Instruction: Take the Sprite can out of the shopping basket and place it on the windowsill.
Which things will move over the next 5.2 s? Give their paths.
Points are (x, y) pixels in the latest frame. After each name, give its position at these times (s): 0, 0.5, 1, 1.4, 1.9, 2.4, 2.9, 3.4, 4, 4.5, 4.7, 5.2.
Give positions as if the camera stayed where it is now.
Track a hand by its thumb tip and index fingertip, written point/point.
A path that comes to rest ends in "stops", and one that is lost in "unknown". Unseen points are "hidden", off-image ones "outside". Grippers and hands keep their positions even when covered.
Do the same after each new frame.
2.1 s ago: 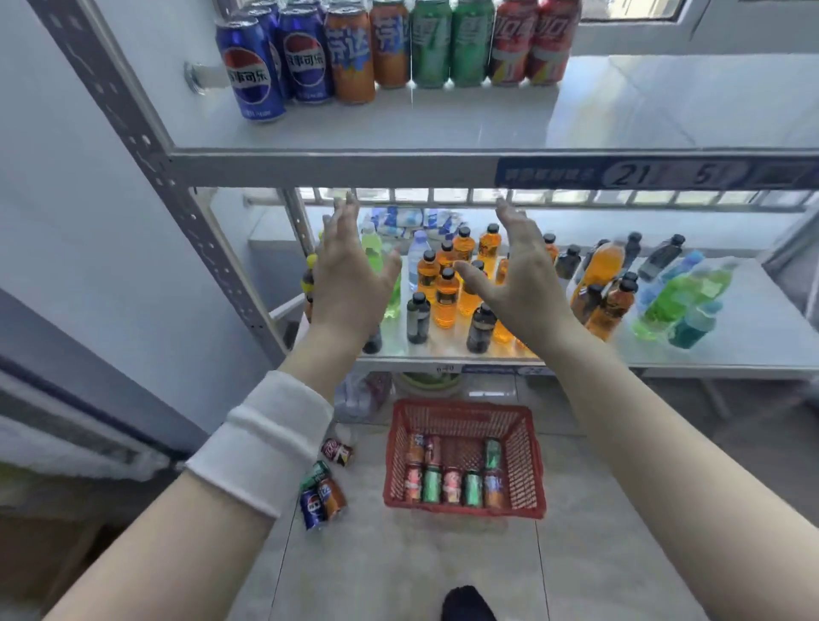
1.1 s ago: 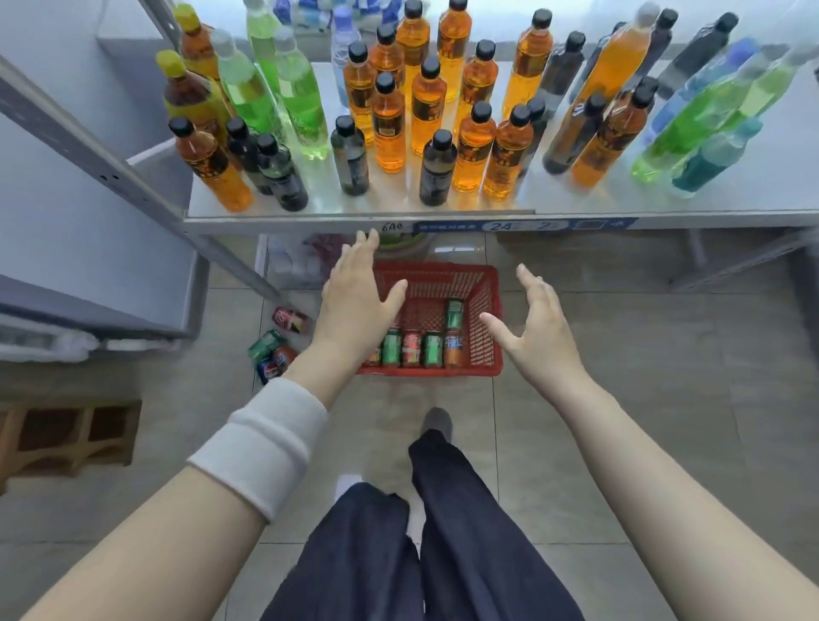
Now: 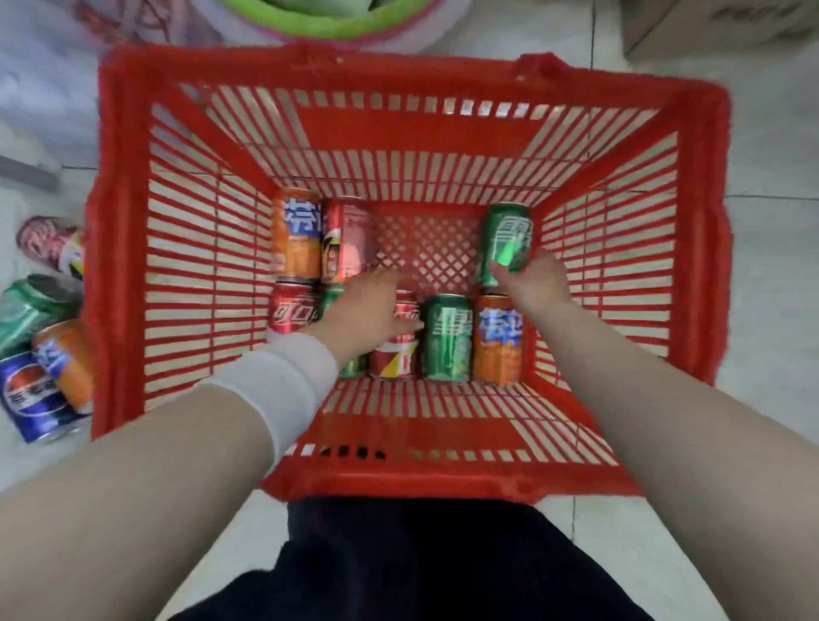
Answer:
green Sprite can: (448, 338) (450, 342) (456, 345) (446, 313) hidden hidden hidden hidden hidden hidden hidden hidden
left hand: (422, 322)/(405, 274) (477, 332)/(441, 294) (489, 339)/(454, 277) (481, 319)/(442, 255) unknown
right hand: (487, 259)/(522, 261) (464, 258)/(500, 258) (461, 253)/(516, 252) (488, 260)/(515, 259) unknown

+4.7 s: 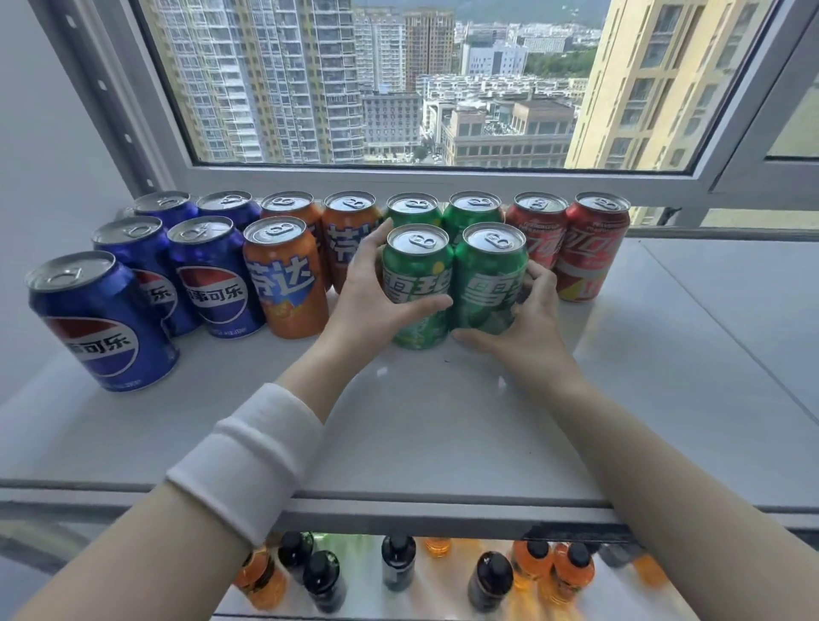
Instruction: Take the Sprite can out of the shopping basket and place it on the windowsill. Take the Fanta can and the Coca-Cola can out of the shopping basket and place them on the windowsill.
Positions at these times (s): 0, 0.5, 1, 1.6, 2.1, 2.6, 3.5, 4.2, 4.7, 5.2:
left hand: (457, 302)/(397, 222) (433, 313)/(392, 249) (430, 310)/(391, 246) (424, 324)/(367, 265) (417, 433)/(377, 356) outside outside outside outside outside
right hand: (450, 332)/(508, 266) (462, 325)/(507, 271) (457, 321)/(505, 267) (462, 333)/(539, 272) (503, 470)/(562, 384) outside outside outside outside outside

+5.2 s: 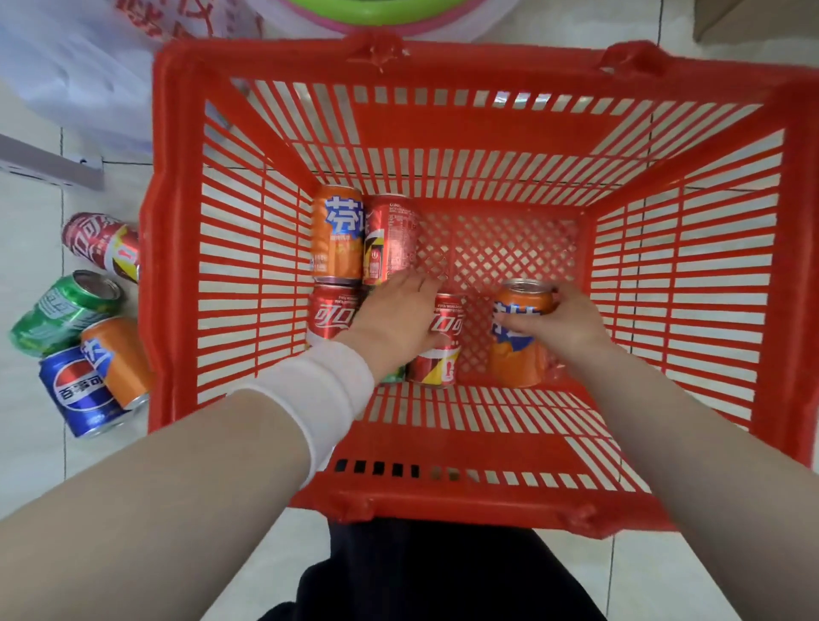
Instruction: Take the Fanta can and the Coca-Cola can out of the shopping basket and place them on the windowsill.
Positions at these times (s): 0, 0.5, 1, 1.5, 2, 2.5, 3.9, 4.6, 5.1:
orange Fanta can: (521, 333) (529, 320) (534, 321) (752, 471) hidden hidden hidden hidden hidden
red Coca-Cola can: (439, 341) (436, 354) (442, 353) (497, 508) hidden hidden hidden hidden hidden
left hand: (450, 334)/(439, 271) (459, 356)/(454, 285) (471, 365)/(465, 284) (555, 542)/(449, 323) unknown
right hand: (492, 315)/(531, 287) (499, 306)/(533, 271) (511, 301)/(545, 273) (710, 433)/(752, 320) unknown

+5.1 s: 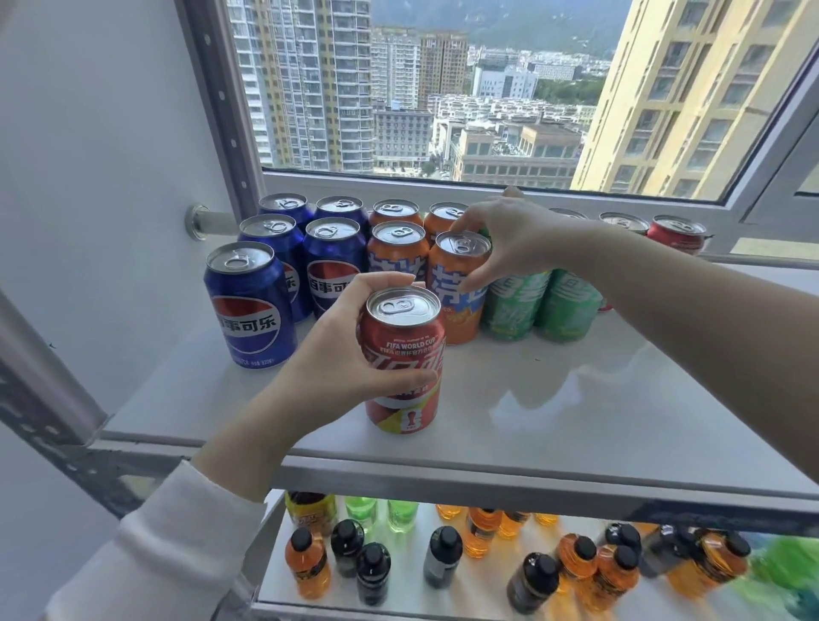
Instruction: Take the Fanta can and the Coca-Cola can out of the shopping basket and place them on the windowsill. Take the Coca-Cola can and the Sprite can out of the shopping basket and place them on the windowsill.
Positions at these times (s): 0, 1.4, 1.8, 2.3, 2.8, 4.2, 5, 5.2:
red Coca-Cola can: (403, 359) (455, 379) (755, 363) (721, 309) (684, 300) (774, 463) hidden hidden
left hand: (435, 379)/(420, 281) (487, 423)/(436, 333) (698, 402)/(637, 317) (664, 368)/(607, 300) (626, 361)/(585, 302) outside/(649, 581) outside outside
right hand: (449, 288)/(447, 228) (486, 316)/(485, 255) (697, 358)/(679, 275) (665, 290)/(669, 242) (633, 272)/(653, 237) outside/(769, 586) outside outside

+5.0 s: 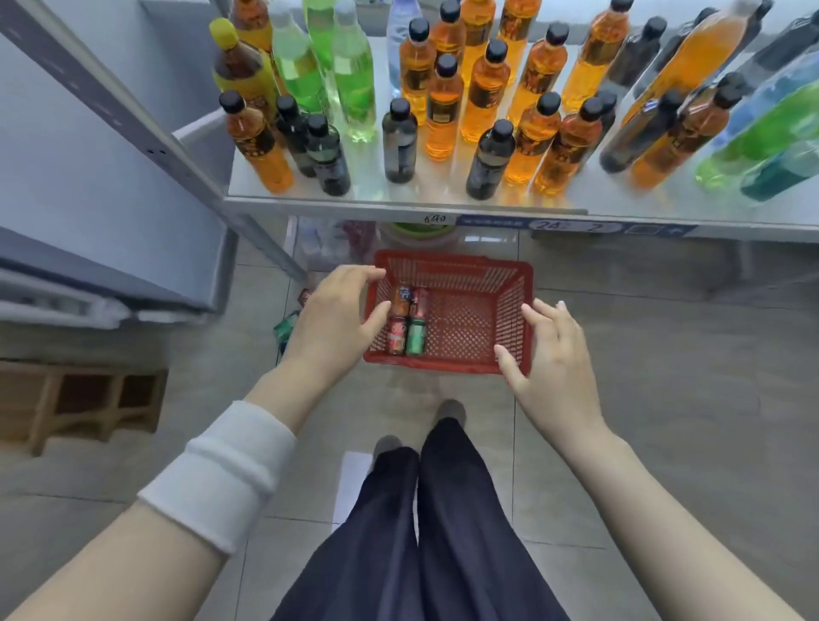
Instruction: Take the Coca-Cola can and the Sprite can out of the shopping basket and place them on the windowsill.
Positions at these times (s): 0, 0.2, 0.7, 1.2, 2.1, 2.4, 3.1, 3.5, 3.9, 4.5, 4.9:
red Coca-Cola can: (397, 337) (397, 337) (397, 337) (401, 336) (413, 336) (421, 330) (403, 361) (397, 361) (492, 336) outside hidden
green Sprite can: (416, 338) (416, 338) (416, 338) (416, 338) (448, 339) (460, 332) (473, 351) (489, 371) (602, 357) outside hidden
left hand: (384, 302)/(381, 269) (393, 332)/(386, 309) (406, 333)/(401, 326) (402, 324)/(396, 317) (424, 334)/(407, 321) (432, 325)/(416, 314) (413, 348)/(397, 332) (412, 347)/(397, 321) (515, 308)/(501, 290) unknown
right hand: (498, 349)/(528, 310) (490, 356)/(510, 325) (437, 346)/(452, 338) (408, 333)/(419, 339) (435, 337)/(447, 335) (446, 333)/(456, 327) (456, 346)/(465, 335) (469, 366)/(481, 348) (616, 372)/(572, 319) unknown

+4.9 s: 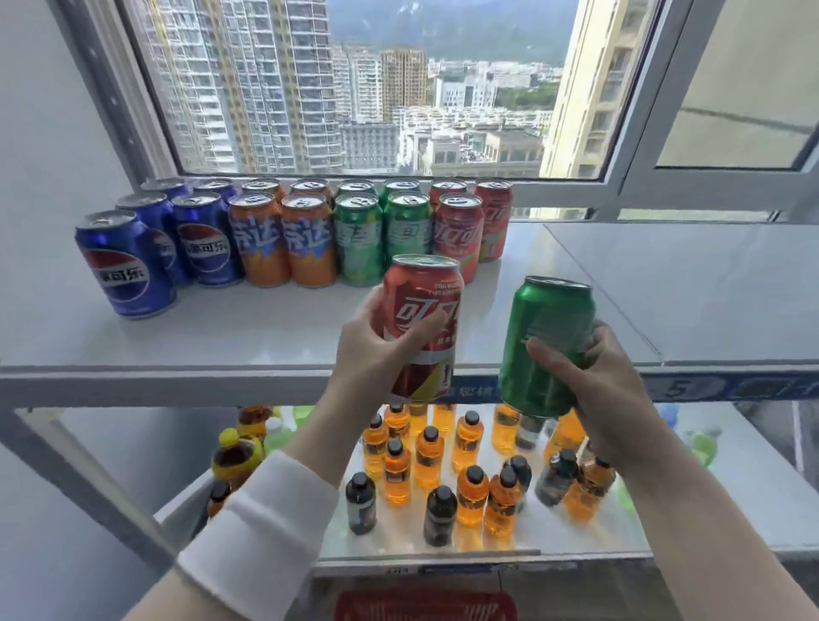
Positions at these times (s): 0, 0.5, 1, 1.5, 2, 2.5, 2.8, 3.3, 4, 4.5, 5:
red Coca-Cola can: (421, 328) (517, 265) (528, 259) (523, 261) (507, 241) stops
green Sprite can: (546, 346) (606, 267) (621, 244) (613, 236) (606, 238) (595, 245) (588, 242) (452, 267) (417, 259) stops
left hand: (450, 323)/(428, 296) (545, 272)/(502, 226) (553, 260)/(524, 214) (551, 262)/(540, 208) (520, 243)/(532, 197) (518, 236)/(530, 191) (521, 221)/(526, 175) (414, 192)/(415, 165) (384, 221)/(392, 194) (395, 225)/(396, 195) (396, 393)/(394, 352)
right hand: (524, 348)/(544, 322) (589, 270)/(607, 243) (609, 244)/(620, 222) (606, 237)/(610, 213) (599, 238)/(600, 216) (588, 244)/(592, 223) (578, 241)/(588, 219) (428, 276)/(459, 239) (391, 269)/(441, 236) (397, 289)/(456, 249) (434, 425)/(482, 368)

